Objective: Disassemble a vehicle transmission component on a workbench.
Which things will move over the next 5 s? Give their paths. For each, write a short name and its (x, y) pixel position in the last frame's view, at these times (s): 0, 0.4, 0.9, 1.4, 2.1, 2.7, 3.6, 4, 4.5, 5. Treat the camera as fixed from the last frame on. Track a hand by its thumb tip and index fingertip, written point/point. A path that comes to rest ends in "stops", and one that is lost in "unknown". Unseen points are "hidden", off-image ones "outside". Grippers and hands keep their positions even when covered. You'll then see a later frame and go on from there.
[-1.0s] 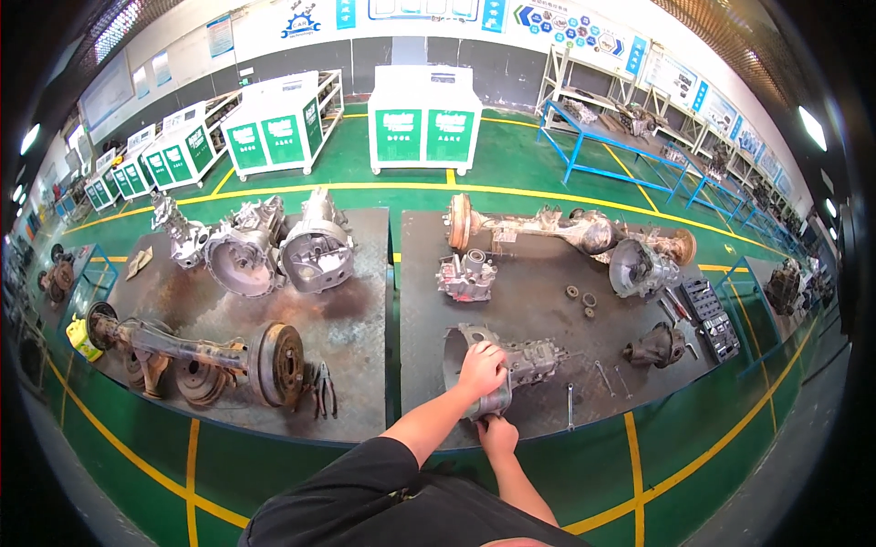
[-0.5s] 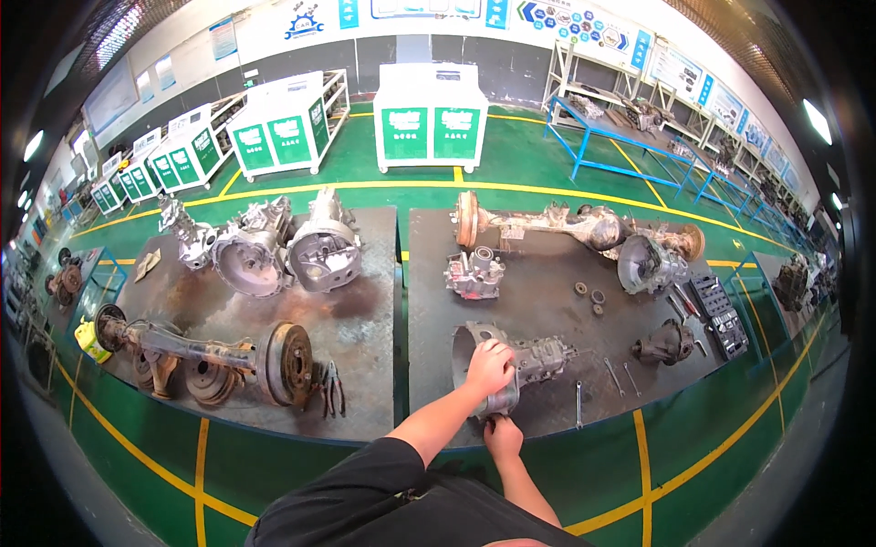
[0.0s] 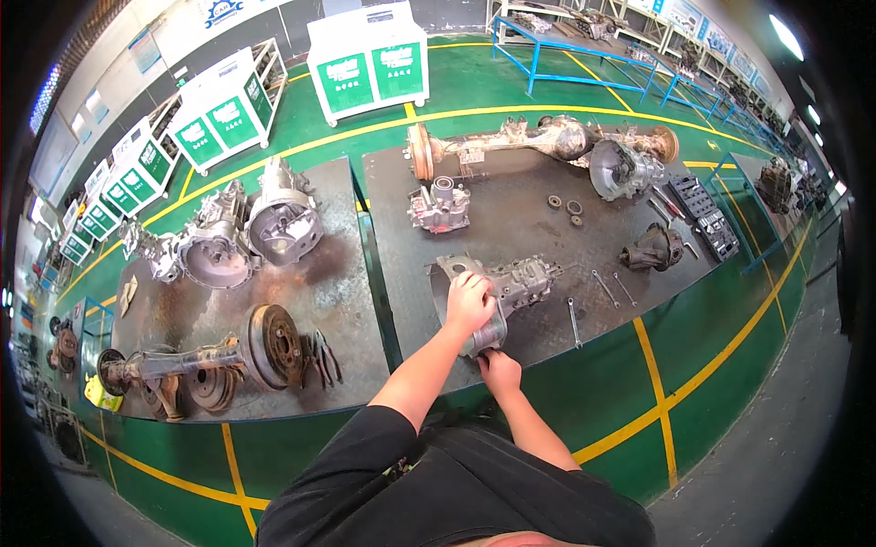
left hand: (490, 297)/(488, 290) (486, 297)/(485, 290) (484, 298)/(484, 292) (480, 297)/(480, 290) (481, 296)/(482, 290) (483, 298)/(484, 292) (465, 294)/(453, 273) (464, 294)/(431, 288) (472, 298)/(466, 305) (471, 290)/(466, 298)
right hand: (479, 360)/(485, 354) (476, 360)/(483, 354) (476, 361)/(483, 358) (470, 363)/(478, 355) (471, 360)/(477, 354) (475, 362)/(481, 354) (492, 367)/(495, 364) (539, 270)/(547, 267) (537, 273)/(551, 280) (536, 279)/(548, 285)

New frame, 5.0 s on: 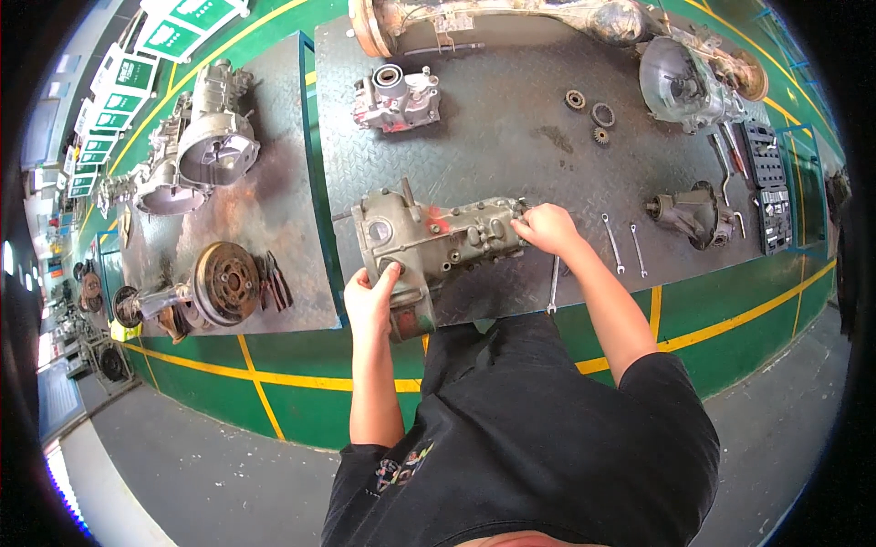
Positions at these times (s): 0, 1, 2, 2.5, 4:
grey transmission casing half with red marks: (431, 243) (433, 242) (436, 244) (437, 241) (449, 239)
left hand: (393, 261)/(390, 266) (399, 266)/(396, 259) (401, 266)/(397, 260) (403, 265)/(399, 258) (432, 278)/(411, 256)
right hand: (514, 223)/(533, 230) (514, 229)/(534, 235) (517, 212)/(538, 219) (530, 247)/(548, 251) (538, 234)/(557, 245)

